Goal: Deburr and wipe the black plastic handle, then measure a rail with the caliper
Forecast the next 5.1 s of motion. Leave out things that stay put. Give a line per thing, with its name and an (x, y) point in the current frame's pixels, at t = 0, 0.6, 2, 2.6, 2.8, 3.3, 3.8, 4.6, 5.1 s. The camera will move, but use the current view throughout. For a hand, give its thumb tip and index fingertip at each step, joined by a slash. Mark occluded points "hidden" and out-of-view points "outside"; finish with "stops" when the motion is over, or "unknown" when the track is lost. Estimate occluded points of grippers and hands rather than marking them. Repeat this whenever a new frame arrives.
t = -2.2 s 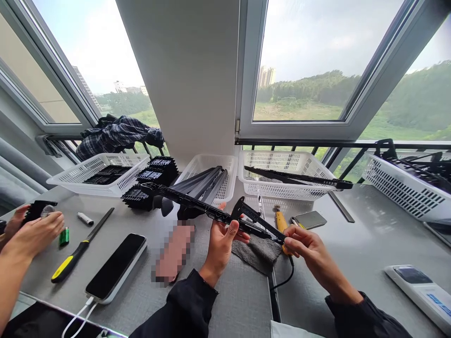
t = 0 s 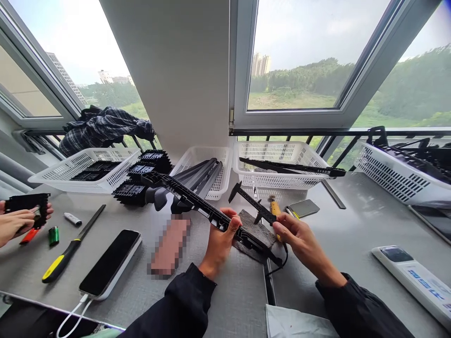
long black plastic rail: (214, 215) (199, 214) (209, 221) (211, 222) (211, 222) (208, 220) (209, 217) (244, 212) (271, 228)
black caliper: (261, 209) (253, 223) (262, 225) (267, 227) (268, 227) (266, 227) (265, 227) (299, 211) (271, 223)
left hand: (239, 217)/(235, 217) (214, 208)/(220, 217) (231, 212)/(245, 219) (239, 217)/(243, 221) (239, 217)/(241, 220) (238, 216)/(238, 220) (237, 215)/(238, 216) (221, 204)/(232, 218) (243, 217)/(258, 230)
right hand: (272, 223)/(276, 232) (271, 233)/(275, 239) (270, 229)/(267, 224) (271, 231)/(267, 223) (270, 233)/(265, 224) (267, 232)/(265, 225) (269, 233)/(265, 225) (296, 213)/(299, 211) (273, 225)/(274, 224)

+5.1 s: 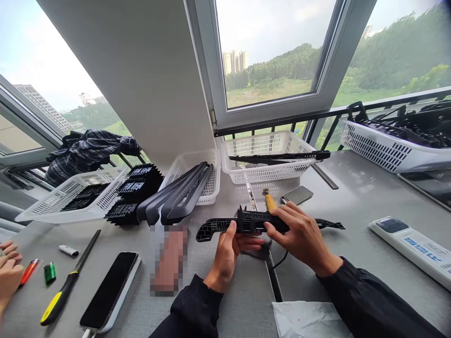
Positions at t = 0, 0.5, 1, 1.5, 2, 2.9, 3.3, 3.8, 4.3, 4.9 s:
long black plastic rail: (266, 224) (264, 224) (262, 223) (269, 226) (265, 223) (266, 230) (256, 219) (220, 211) (242, 211) (199, 197)
black caliper: (266, 219) (267, 222) (265, 221) (266, 221) (264, 220) (259, 226) (279, 208) (262, 225) (279, 225) (266, 226)
left hand: (236, 219)/(254, 229) (238, 220)/(252, 230) (238, 221)/(252, 231) (236, 222)/(255, 232) (234, 221)/(252, 222) (253, 231)/(269, 244) (244, 226)/(247, 214) (220, 222)/(213, 200) (255, 245)/(244, 217) (217, 213)/(196, 193)
right hand: (269, 221)/(269, 220) (268, 223)/(268, 224) (269, 224)/(264, 219) (270, 223)/(265, 216) (270, 223)/(265, 214) (263, 230)/(256, 220) (280, 215)/(277, 208) (264, 227)/(261, 221) (273, 250)/(246, 226) (255, 266)/(236, 233)

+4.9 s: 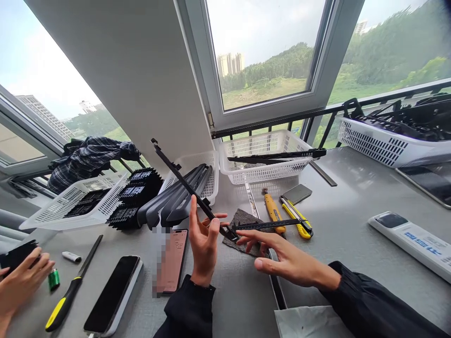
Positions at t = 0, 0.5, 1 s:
long black plastic rail: (197, 199) (191, 189) (197, 187)
left hand: (215, 214)/(194, 195) (184, 211)/(180, 192) (199, 209)/(179, 192)
right hand: (253, 265)/(235, 233) (251, 258)/(237, 239) (283, 202)/(276, 198)

